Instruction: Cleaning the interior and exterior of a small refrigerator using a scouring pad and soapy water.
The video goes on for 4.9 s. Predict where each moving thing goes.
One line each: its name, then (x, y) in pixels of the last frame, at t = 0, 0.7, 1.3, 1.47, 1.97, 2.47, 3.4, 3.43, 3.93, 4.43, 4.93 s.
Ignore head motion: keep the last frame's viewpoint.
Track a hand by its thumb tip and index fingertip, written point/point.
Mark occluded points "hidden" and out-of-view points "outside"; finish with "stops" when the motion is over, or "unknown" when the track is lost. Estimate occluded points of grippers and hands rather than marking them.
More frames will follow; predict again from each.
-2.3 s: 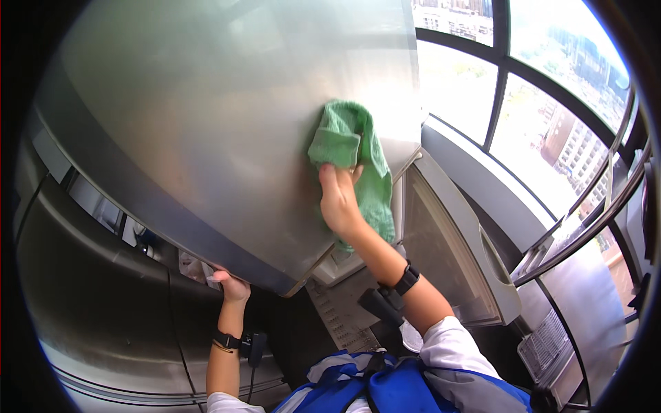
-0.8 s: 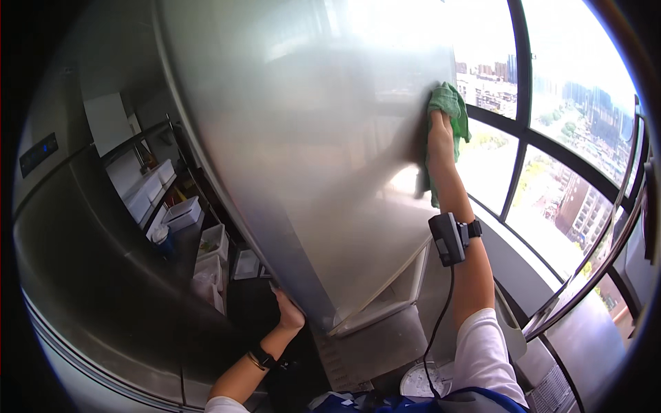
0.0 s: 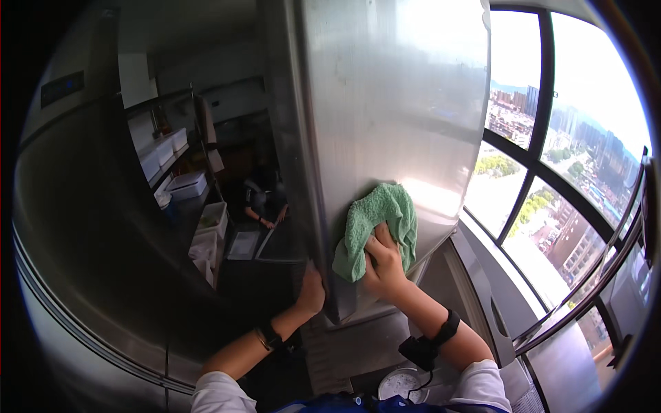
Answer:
green cleaning cloth: (378, 222) (402, 222) (433, 217) (470, 88) (528, 168) hidden (501, 318) (507, 309) hidden (607, 254) (544, 315)
large silver refrigerator door with cream lining: (387, 124) (410, 119) (421, 111) (426, 127) (464, 119) (523, 142) (523, 180) (523, 178) (524, 183) (537, 181) (534, 202)
left hand: (316, 265)/(323, 252) (347, 286)/(349, 262) (358, 281)/(352, 258) (377, 294)/(352, 261) (431, 325)/(408, 276) (466, 336)/(437, 287) (443, 299)/(441, 292) (444, 300)/(441, 293) (463, 305)/(453, 304) (469, 307)/(460, 304) (468, 309)/(462, 303)
right hand: (358, 245)/(348, 223) (369, 262)/(372, 218) (385, 254)/(406, 196) (409, 105)/(453, 32) (481, 194)/(509, 135) unknown

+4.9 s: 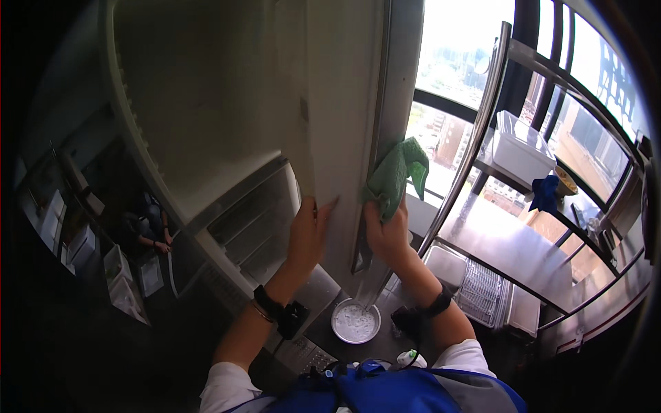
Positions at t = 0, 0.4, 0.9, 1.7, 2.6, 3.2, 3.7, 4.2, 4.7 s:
green cleaning cloth: (398, 176) (406, 151) (414, 205) (467, 179) (441, 194) (426, 204) (379, 193) (408, 194) (424, 217)
large silver refrigerator door with cream lining: (346, 98) (339, 120) (350, 92) (382, 88) (394, 88) (377, 91) (365, 88) stops
left hand: (329, 205)/(324, 204) (325, 205)/(317, 202) (353, 203)/(343, 204) (251, 248)/(240, 237) (260, 212)/(255, 209) (306, 124)/(290, 138) (311, 126)/(298, 137) stops
right hand: (372, 199)/(373, 178) (397, 157)/(383, 165) (377, 200)/(391, 188) (455, 169)/(452, 172) (452, 163)/(445, 167) (423, 166)/(429, 172) (389, 158)/(395, 161) (407, 161)/(412, 165) (421, 174)/(426, 174)

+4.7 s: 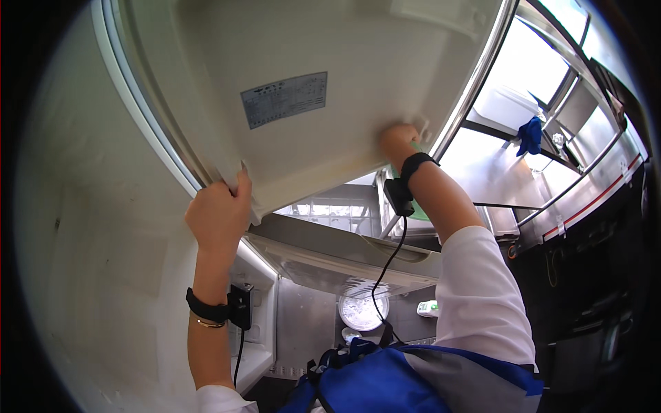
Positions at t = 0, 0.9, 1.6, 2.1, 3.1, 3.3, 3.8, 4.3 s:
green cleaning cloth: (415, 201) (390, 181) (327, 220) (303, 225) (315, 218) (295, 246) (280, 229) (303, 239)
large silver refrigerator door with cream lining: (315, 62) (311, 65) (313, 75) (324, 77) (319, 78) (321, 77) (328, 76) (332, 84)
left hand: (241, 172)/(228, 197) (243, 171)/(229, 196) (237, 161)/(220, 197) (235, 160)/(219, 190) (236, 157)/(218, 194) stops
right hand: (391, 150)/(394, 145) (376, 143)/(384, 147) (292, 178)/(299, 177) (257, 202)/(267, 202) (251, 211)/(258, 208) (256, 209)/(265, 210) (252, 181)/(257, 185) (264, 210)/(270, 208)

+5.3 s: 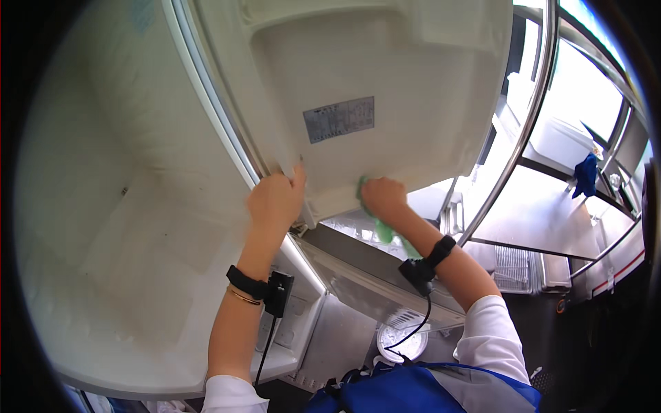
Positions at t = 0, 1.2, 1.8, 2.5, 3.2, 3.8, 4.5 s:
green cleaning cloth: (380, 222) (393, 236) (420, 212) (428, 222) (323, 219) (441, 210) (336, 215)
large silver refrigerator door with cream lining: (367, 62) (416, 65) (416, 65) (416, 65) (396, 70) (407, 60) (402, 59)
left hand: (304, 166)/(290, 191) (368, 225)/(383, 219) (400, 209)/(377, 192) (300, 194)/(286, 206) (305, 199)/(294, 200) (307, 197)/(297, 201) (308, 196)/(299, 203)
right hand: (369, 193)/(373, 195) (408, 222)/(409, 209) (418, 199)/(413, 194) (429, 223)/(432, 220) (325, 226)/(326, 213) (438, 214)/(441, 209) (339, 225)/(338, 211)

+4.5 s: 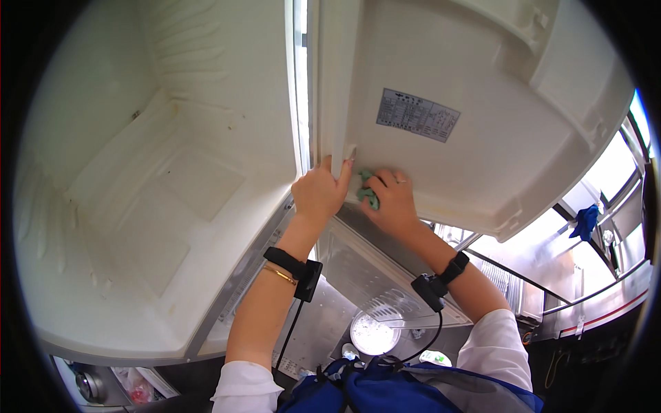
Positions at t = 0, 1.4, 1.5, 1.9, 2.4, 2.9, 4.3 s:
green cleaning cloth: (367, 190) (390, 233) (375, 227) (471, 274) (446, 265) (457, 263) (566, 59)
large silver refrigerator door with cream lining: (480, 67) (450, 41) stops
left hand: (349, 162)/(333, 168) (378, 208)/(380, 204) (377, 203)/(379, 202) (385, 213)/(381, 209) (388, 215)/(375, 214) stops
right hand: (367, 200)/(371, 186) (386, 239)/(397, 228) (376, 233)/(385, 221) (469, 275)/(471, 265) (448, 271)/(448, 256) (456, 272)/(457, 260) (568, 54)/(564, 49)

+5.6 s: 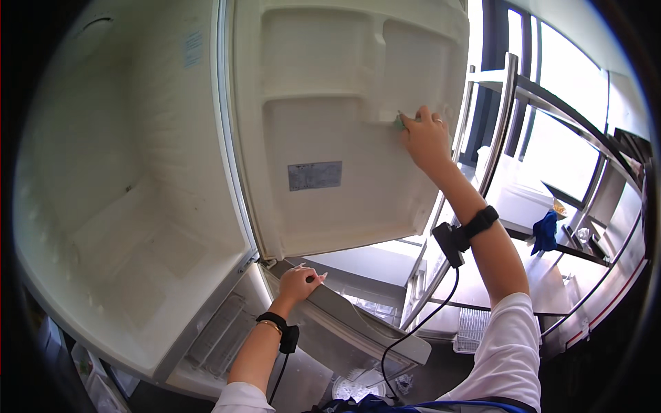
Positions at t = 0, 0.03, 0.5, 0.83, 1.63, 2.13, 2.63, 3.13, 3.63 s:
green cleaning cloth: (401, 123) (401, 121) (372, 113) (370, 119) (301, 70) (280, 86) (175, 278) (171, 279) (176, 287)
left hand: (323, 275)/(313, 278) (323, 275)/(314, 278) (323, 275)/(315, 279) (322, 275)/(316, 279) (323, 283)/(320, 279) (160, 344)/(144, 336) (125, 338)/(83, 331) (131, 345)/(95, 341) (183, 369)/(170, 354)
right hand: (401, 130)/(399, 119) (400, 130)/(401, 120) (376, 114)/(383, 114) (376, 112)/(386, 107) (311, 69)/(317, 57) (295, 91)/(296, 70) (194, 275)/(187, 251) (202, 301)/(199, 264) (404, 325)/(416, 313)

